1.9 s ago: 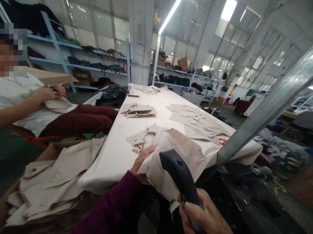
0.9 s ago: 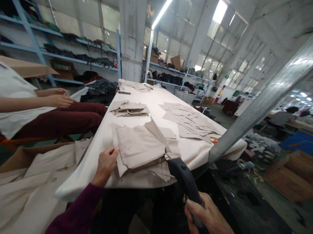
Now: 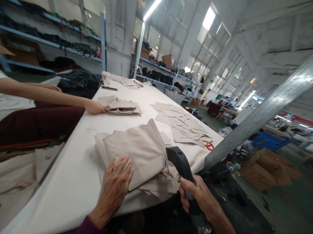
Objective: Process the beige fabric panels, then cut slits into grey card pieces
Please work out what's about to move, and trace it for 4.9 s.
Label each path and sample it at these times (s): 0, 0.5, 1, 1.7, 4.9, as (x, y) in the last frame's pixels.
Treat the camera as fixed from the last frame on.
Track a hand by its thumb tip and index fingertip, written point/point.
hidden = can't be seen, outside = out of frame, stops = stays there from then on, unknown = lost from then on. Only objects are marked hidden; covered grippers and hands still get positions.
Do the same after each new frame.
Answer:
black handheld trimmer with hose: (183, 168) (175, 167) (182, 178) (189, 198) (204, 212)
beige zippered fabric panel: (134, 153) (135, 153) (135, 152) (139, 154) (151, 165)
left hand: (131, 172)/(134, 162) (131, 173)/(133, 163) (132, 174)/(134, 164) (116, 154)/(113, 146) (153, 146)/(148, 159)
right hand: (179, 177)/(180, 190) (172, 170)/(172, 179) (181, 184)/(180, 193) (196, 227)/outside outside

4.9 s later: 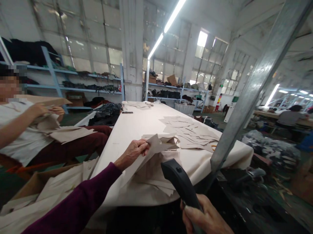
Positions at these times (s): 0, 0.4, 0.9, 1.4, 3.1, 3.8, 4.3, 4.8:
black handheld trimmer with hose: (181, 182) (187, 168) (197, 177) (166, 160) (174, 174) (159, 182) (144, 189) (149, 179)
beige zippered fabric panel: (149, 156) (147, 165) (150, 152) hidden (133, 190) (132, 190) (137, 207) (144, 203)
left hand: (149, 144)/(148, 153) (149, 185)/(153, 179) (152, 150)/(154, 155) unknown
right hand: (186, 206)/(186, 215) (184, 179)/(186, 189) (202, 196)/(199, 202) (165, 172)/(167, 181) (174, 189)/(179, 204) unknown

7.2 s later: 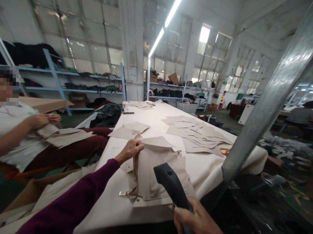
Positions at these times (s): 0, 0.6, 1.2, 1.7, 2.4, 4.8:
black handheld trimmer with hose: (173, 185) (150, 163) (172, 179) (168, 233) (172, 227) hidden
beige zippered fabric panel: (154, 172) (145, 181) (145, 172) (147, 176) (143, 177) (167, 149)
left hand: (144, 146)/(139, 150) (134, 148)/(130, 158) (125, 153)/(125, 154) (137, 213)/(139, 220) (139, 213)/(144, 207) (151, 139)/(149, 147)
right hand: (171, 203)/(174, 216) (145, 172)/(149, 181) (171, 198)/(174, 209) outside outside unknown

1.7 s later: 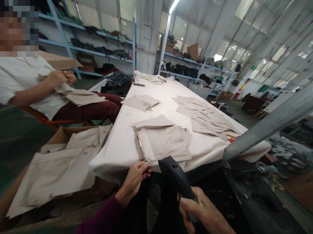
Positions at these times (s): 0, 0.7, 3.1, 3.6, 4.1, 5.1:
black handheld trimmer with hose: (178, 178) (182, 175) hidden hidden hidden (150, 145)
beige zippered fabric panel: (160, 140) (157, 140) (185, 120) (168, 143) (154, 160) (148, 162)
left hand: (151, 162)/(151, 167) (153, 163)/(156, 160) (171, 108)/(168, 115) unknown
right hand: (180, 197)/(181, 205) (183, 191)/(184, 199) unknown

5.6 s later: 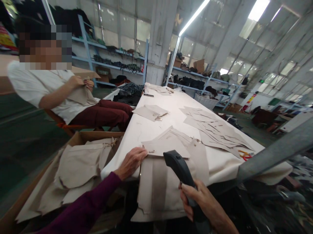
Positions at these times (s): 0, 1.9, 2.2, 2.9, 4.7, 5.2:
black handheld trimmer with hose: (181, 170) hidden hidden (176, 197) hidden hidden
beige zippered fabric panel: (161, 179) (162, 146) (164, 149) (166, 154) (160, 117) (160, 117)
beige zippered fabric panel: hidden hidden hidden hidden (177, 153) (178, 167)
left hand: (146, 156)/(149, 156) (141, 134)/(140, 133) (148, 172)/(150, 186) (160, 184)/(161, 183) (170, 134)/(169, 133) (172, 147)/(175, 142)

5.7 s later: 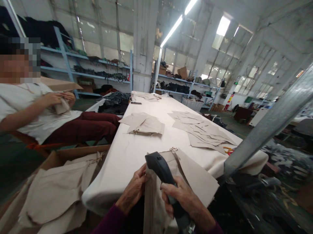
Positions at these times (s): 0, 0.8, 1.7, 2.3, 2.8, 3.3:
black handheld trimmer with hose: (162, 170) (167, 177) (192, 180) (177, 178) (166, 177) hidden
beige zippered fabric panel: (161, 192) (153, 214) (151, 187) (150, 179) (148, 189) (154, 197)
left hand: (154, 174)/(156, 162) (146, 183)/(152, 167) (124, 181)/(122, 183) (152, 146)/(151, 149) (142, 146)/(137, 152) (143, 158)/(137, 167)
right hand: (163, 187)/(165, 193) (168, 194)/(169, 200) (198, 202)/(195, 214) unknown

